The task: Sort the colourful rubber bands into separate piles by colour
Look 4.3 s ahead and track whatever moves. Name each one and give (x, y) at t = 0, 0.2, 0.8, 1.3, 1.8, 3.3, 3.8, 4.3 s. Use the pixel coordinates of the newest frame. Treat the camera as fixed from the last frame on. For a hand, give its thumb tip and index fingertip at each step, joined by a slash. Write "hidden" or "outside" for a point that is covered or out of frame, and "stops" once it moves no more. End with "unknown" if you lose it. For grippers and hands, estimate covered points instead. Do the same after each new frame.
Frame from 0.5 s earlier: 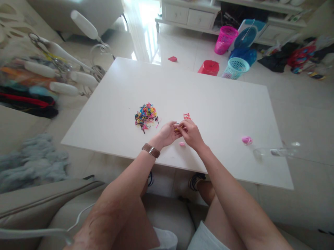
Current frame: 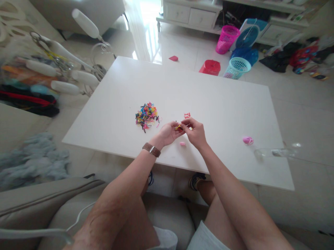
right hand: (180, 124)/(181, 125) (182, 122)/(183, 123) (183, 122)/(183, 123) (184, 122)/(185, 122) (183, 122)/(185, 122) (190, 122)/(188, 124) (185, 123)/(184, 125) (184, 123)/(183, 122)

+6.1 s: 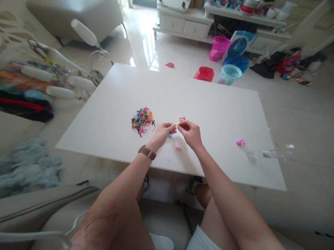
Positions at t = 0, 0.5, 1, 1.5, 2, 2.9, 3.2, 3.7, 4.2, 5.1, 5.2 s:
yellow rubber band: (177, 126) (178, 127) (178, 127) (182, 123) (192, 130) hidden hidden hidden hidden hidden hidden
red rubber band: hidden hidden hidden hidden hidden hidden (178, 129) (180, 128) (182, 128) (181, 126) (185, 125)
left hand: (178, 124)/(176, 128) (179, 124)/(177, 129) (178, 126)/(176, 126) (168, 123)/(172, 122) (166, 124)/(166, 119) (177, 129)/(180, 127) (179, 131)/(180, 127) (178, 130)/(179, 127) (178, 129)/(180, 128) (179, 127)/(179, 128) (174, 125)/(176, 126)
right hand: (177, 127)/(179, 127) (180, 125)/(180, 128) (178, 128)/(178, 129) (185, 125)/(184, 126) (194, 130)/(193, 130) (178, 129)/(177, 130) (179, 131)/(177, 133) (181, 129)/(179, 130) (184, 129)/(182, 130) (183, 127)/(182, 129) (185, 126)/(185, 128)

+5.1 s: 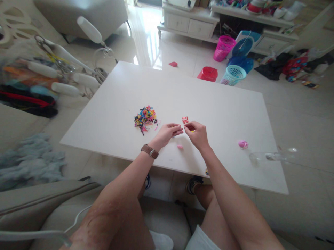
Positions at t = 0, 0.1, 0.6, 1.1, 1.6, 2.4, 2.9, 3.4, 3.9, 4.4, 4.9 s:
yellow rubber band: hidden hidden hidden hidden hidden (181, 125) (188, 122) (194, 129) hidden hidden hidden
left hand: (181, 127)/(181, 127) (177, 124)/(179, 125) (166, 121)/(173, 120) (169, 120)/(175, 120) (176, 126)/(180, 124) (180, 128)/(182, 125) (179, 126)/(179, 123) (178, 124)/(178, 122) (176, 124)/(177, 122) (179, 127)/(181, 125) (183, 127)/(184, 125)
right hand: (185, 127)/(185, 128) (188, 126)/(187, 127) (188, 122)/(187, 123) (174, 125)/(172, 123) (180, 126)/(180, 128) (181, 126)/(178, 126) (188, 120)/(188, 121) (195, 127)/(195, 128) (190, 119)/(190, 120) (181, 126)/(178, 124) (186, 125)/(186, 128)

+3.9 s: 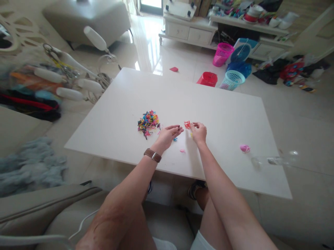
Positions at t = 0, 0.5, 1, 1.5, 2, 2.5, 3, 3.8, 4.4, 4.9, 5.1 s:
black rubber band: hidden hidden (187, 131) (186, 130) (187, 130) (190, 139) (177, 130) hidden hidden hidden hidden
left hand: (178, 129)/(179, 127) (182, 132)/(184, 129) (186, 132)/(187, 130) (184, 130)/(183, 129) (186, 130)/(183, 128) (166, 120)/(171, 119) (166, 122)/(172, 121) (176, 128)/(179, 128) (178, 131)/(180, 131) (146, 134)/(147, 130) (146, 135)/(149, 130)
right hand: (191, 123)/(192, 124) (184, 131)/(181, 128) (189, 129)/(188, 133) (189, 128)/(190, 131) (189, 129)/(189, 131) (192, 139)/(191, 141) (178, 131)/(176, 132) (194, 125)/(193, 125) (199, 134)/(198, 132) (199, 131)/(198, 131) (199, 131)/(197, 131)

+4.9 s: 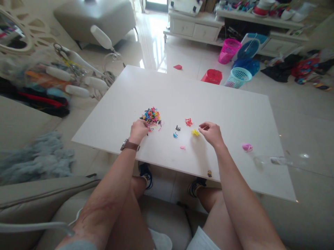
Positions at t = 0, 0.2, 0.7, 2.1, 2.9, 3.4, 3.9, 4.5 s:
pink rubber band: hidden hidden hidden hidden (180, 131) (180, 143) (184, 145) (183, 145)
left hand: (147, 130)/(149, 127) (147, 132)/(151, 127) (146, 126)/(147, 124) (157, 124)/(156, 124) (179, 133)/(178, 131) (177, 138)/(179, 135) (182, 144)/(184, 143) (180, 145)/(180, 147)
right hand: (200, 129)/(198, 128) (199, 129)/(198, 128) (199, 127)/(198, 129) (193, 131)/(191, 132) (183, 135)/(182, 134) (182, 148)/(180, 145) (190, 145)/(185, 143) (182, 147)/(181, 146)

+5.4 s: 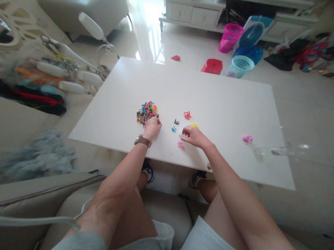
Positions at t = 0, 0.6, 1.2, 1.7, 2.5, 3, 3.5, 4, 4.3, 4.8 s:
pink rubber band: hidden (180, 132) (182, 140) hidden hidden hidden hidden hidden hidden hidden
left hand: (160, 125)/(162, 126) (183, 134)/(179, 133) (160, 123)/(163, 119) unknown
right hand: (182, 139)/(183, 136) (181, 133)/(180, 136) (185, 141)/(184, 141) (187, 135)/(185, 135) (185, 133)/(182, 134) (183, 141)/(182, 142) (184, 140)/(183, 140) (184, 140)/(183, 140) (204, 126)/(205, 122) (204, 127)/(207, 123)

